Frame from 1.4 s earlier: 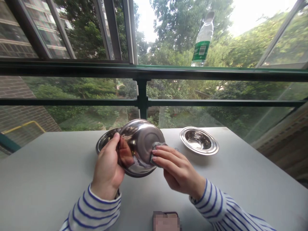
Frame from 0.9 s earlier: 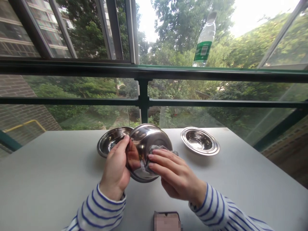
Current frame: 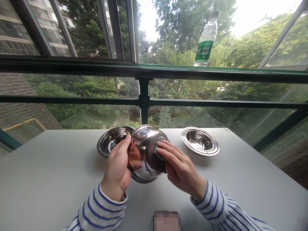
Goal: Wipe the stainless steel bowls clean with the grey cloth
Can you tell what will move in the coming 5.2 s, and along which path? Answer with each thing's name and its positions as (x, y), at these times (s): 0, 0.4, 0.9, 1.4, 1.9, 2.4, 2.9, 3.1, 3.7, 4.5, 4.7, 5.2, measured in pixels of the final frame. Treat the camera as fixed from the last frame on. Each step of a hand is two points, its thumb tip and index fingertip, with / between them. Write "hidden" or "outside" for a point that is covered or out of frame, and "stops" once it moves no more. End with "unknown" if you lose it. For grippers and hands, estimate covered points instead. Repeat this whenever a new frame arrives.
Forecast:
stainless steel bowl with yellow sticker: (148, 153) (142, 148) (144, 150) (153, 160) (152, 160) (151, 158) (152, 160) (154, 156) (153, 158) (155, 153) (155, 158) (148, 150)
grey cloth: (160, 152) (156, 154) (157, 153) (164, 147) (156, 146) (157, 147) (156, 159) (146, 158) (150, 154) (146, 159) (148, 154) (172, 150)
left hand: (131, 137)/(134, 138) (124, 136)/(128, 136) (126, 136)/(129, 137) (142, 143)/(144, 144) (145, 142)/(146, 145) (140, 139)/(150, 144) (139, 141)/(149, 142) (139, 140)/(150, 143) (136, 138)/(150, 145) (140, 139)/(149, 143) (145, 141)/(153, 148) (130, 135)/(131, 136)
right hand: (166, 167)/(154, 156) (164, 172)/(151, 164) (165, 172)/(153, 164) (168, 161)/(157, 146) (166, 162)/(154, 149) (162, 166)/(152, 157) (162, 169)/(153, 156) (155, 180)/(144, 165) (159, 174)/(149, 159) (151, 191)/(137, 182) (157, 178)/(147, 162) (178, 140)/(170, 131)

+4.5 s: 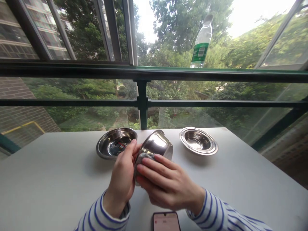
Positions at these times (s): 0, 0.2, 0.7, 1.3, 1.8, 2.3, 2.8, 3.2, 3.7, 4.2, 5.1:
stainless steel bowl with yellow sticker: (154, 153) (154, 159) (147, 151) (145, 150) (147, 149) (150, 150) (153, 163) (144, 146) (150, 159) (140, 149) (143, 149)
grey cloth: (145, 160) (147, 155) (171, 151) (171, 151) (144, 159) (143, 161) (156, 151) (152, 160) (163, 157) (160, 157) (154, 159)
left hand: (139, 141)/(148, 144) (144, 142)/(152, 149) (128, 136)/(130, 138) (123, 138)/(127, 133) (127, 140)/(130, 137) (132, 143)/(138, 142) (147, 147)/(148, 148) (122, 136)/(127, 132) (138, 142)/(142, 141) (123, 137)/(130, 136) (124, 136)/(128, 135)
right hand: (149, 191)/(136, 183) (155, 178)/(145, 163) (176, 141)/(168, 132) (175, 148)/(172, 133) (151, 183)/(137, 176) (151, 187)/(137, 179) (162, 165)/(152, 148) (158, 183)/(146, 177) (166, 159)/(158, 141) (163, 165)/(155, 147) (159, 173)/(149, 154)

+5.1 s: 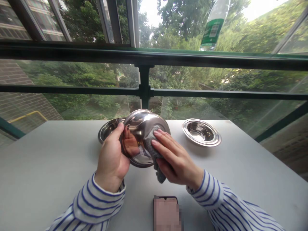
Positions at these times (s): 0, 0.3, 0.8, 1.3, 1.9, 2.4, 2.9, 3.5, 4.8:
stainless steel bowl with yellow sticker: (145, 138) (147, 141) (148, 142) (153, 146) (155, 149) (155, 152) (157, 148) (158, 145) (147, 137)
grey cloth: (155, 148) (161, 143) (154, 148) (171, 143) (169, 147) (162, 140) (179, 146) (147, 149) (171, 150)
left hand: (125, 124)/(130, 123) (128, 127)/(133, 126) (132, 127)/(137, 127) (142, 130)/(145, 133) (146, 131)/(151, 133) (142, 129)/(157, 134) (145, 132)/(151, 139) (139, 130)/(152, 135) (122, 126)/(127, 122)
right hand: (160, 161)/(151, 143) (164, 152)/(157, 132) (159, 161)/(149, 141) (174, 139)/(168, 122) (173, 145)/(163, 130) (167, 154)/(156, 137) (179, 132)/(171, 124) (152, 179)/(138, 166) (173, 154)/(177, 135)

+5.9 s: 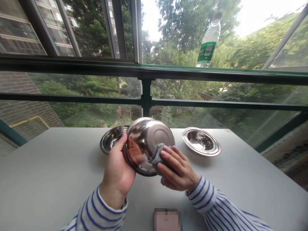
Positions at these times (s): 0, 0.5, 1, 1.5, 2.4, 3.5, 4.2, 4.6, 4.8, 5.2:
stainless steel bowl with yellow sticker: (149, 146) (149, 152) (159, 162) (157, 162) (157, 164) (147, 144) (159, 154) (152, 154) (151, 147) (149, 148)
grey cloth: (159, 157) (165, 153) (174, 159) (174, 160) (164, 152) (171, 159) (149, 160) (164, 160) (147, 157) (150, 159)
left hand: (128, 135)/(135, 132) (134, 136)/(140, 134) (148, 143)/(151, 140) (149, 143)/(151, 141) (147, 142)/(157, 146) (123, 135)/(128, 132) (145, 143)/(149, 142) (137, 138)/(141, 139) (131, 137)/(135, 135) (128, 137)/(132, 135)
right hand: (165, 173)/(156, 163) (167, 157)/(160, 138) (172, 150)/(165, 135) (174, 148)/(166, 135) (167, 161)/(157, 145) (173, 161)/(178, 143) (157, 176)/(146, 157) (167, 159)/(160, 139) (156, 179)/(146, 158) (159, 175)/(150, 155)

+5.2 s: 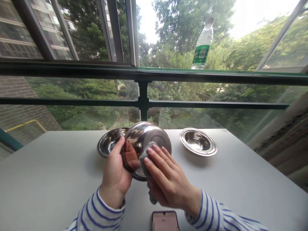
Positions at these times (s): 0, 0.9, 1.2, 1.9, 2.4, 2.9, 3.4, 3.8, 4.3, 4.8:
stainless steel bowl with yellow sticker: (146, 150) (157, 157) (158, 165) (154, 150) (152, 157) (152, 155) (154, 161) (157, 167) (157, 169) (154, 175)
grey cloth: (148, 160) (146, 158) (173, 162) (149, 158) (170, 156) (177, 151) (193, 166) (200, 169) (190, 173) (171, 182)
left hand: (126, 139)/(129, 137) (143, 143)/(145, 144) (146, 145)/(150, 148) (136, 142)/(141, 139) (136, 141)/(138, 142) (136, 139)/(140, 142) (155, 151)/(158, 158) (171, 176)/(173, 178) (173, 196)/(172, 189) (169, 181)/(176, 169)
right hand: (157, 177)/(147, 157) (151, 190)/(136, 177) (172, 150)/(162, 138) (150, 184)/(137, 172) (170, 144)/(165, 130) (175, 142)/(168, 133) (196, 154)/(187, 150) (201, 155)/(190, 150) (189, 170)/(189, 153) (172, 198)/(177, 161)

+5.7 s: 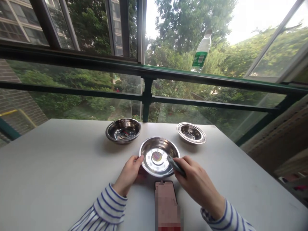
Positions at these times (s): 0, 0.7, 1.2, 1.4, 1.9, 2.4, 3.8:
stainless steel bowl with yellow sticker: (159, 157) (159, 158) (159, 154) (157, 153) (156, 150) (157, 151) (157, 148)
grey cloth: (176, 166) (167, 170) (161, 175) (146, 173) (146, 171) (153, 170) (158, 163)
left hand: (144, 156)/(143, 162) (146, 164)/(143, 168) (147, 164)/(142, 168) (147, 165)/(142, 169) (146, 164)/(142, 167) (145, 162)/(141, 164) (145, 157)/(141, 160)
right hand: (176, 169)/(173, 162) (171, 176)/(165, 169) (161, 177)/(156, 169) (150, 174)/(146, 167) (149, 173)/(146, 165) (156, 176)/(150, 165) (157, 171)/(153, 160)

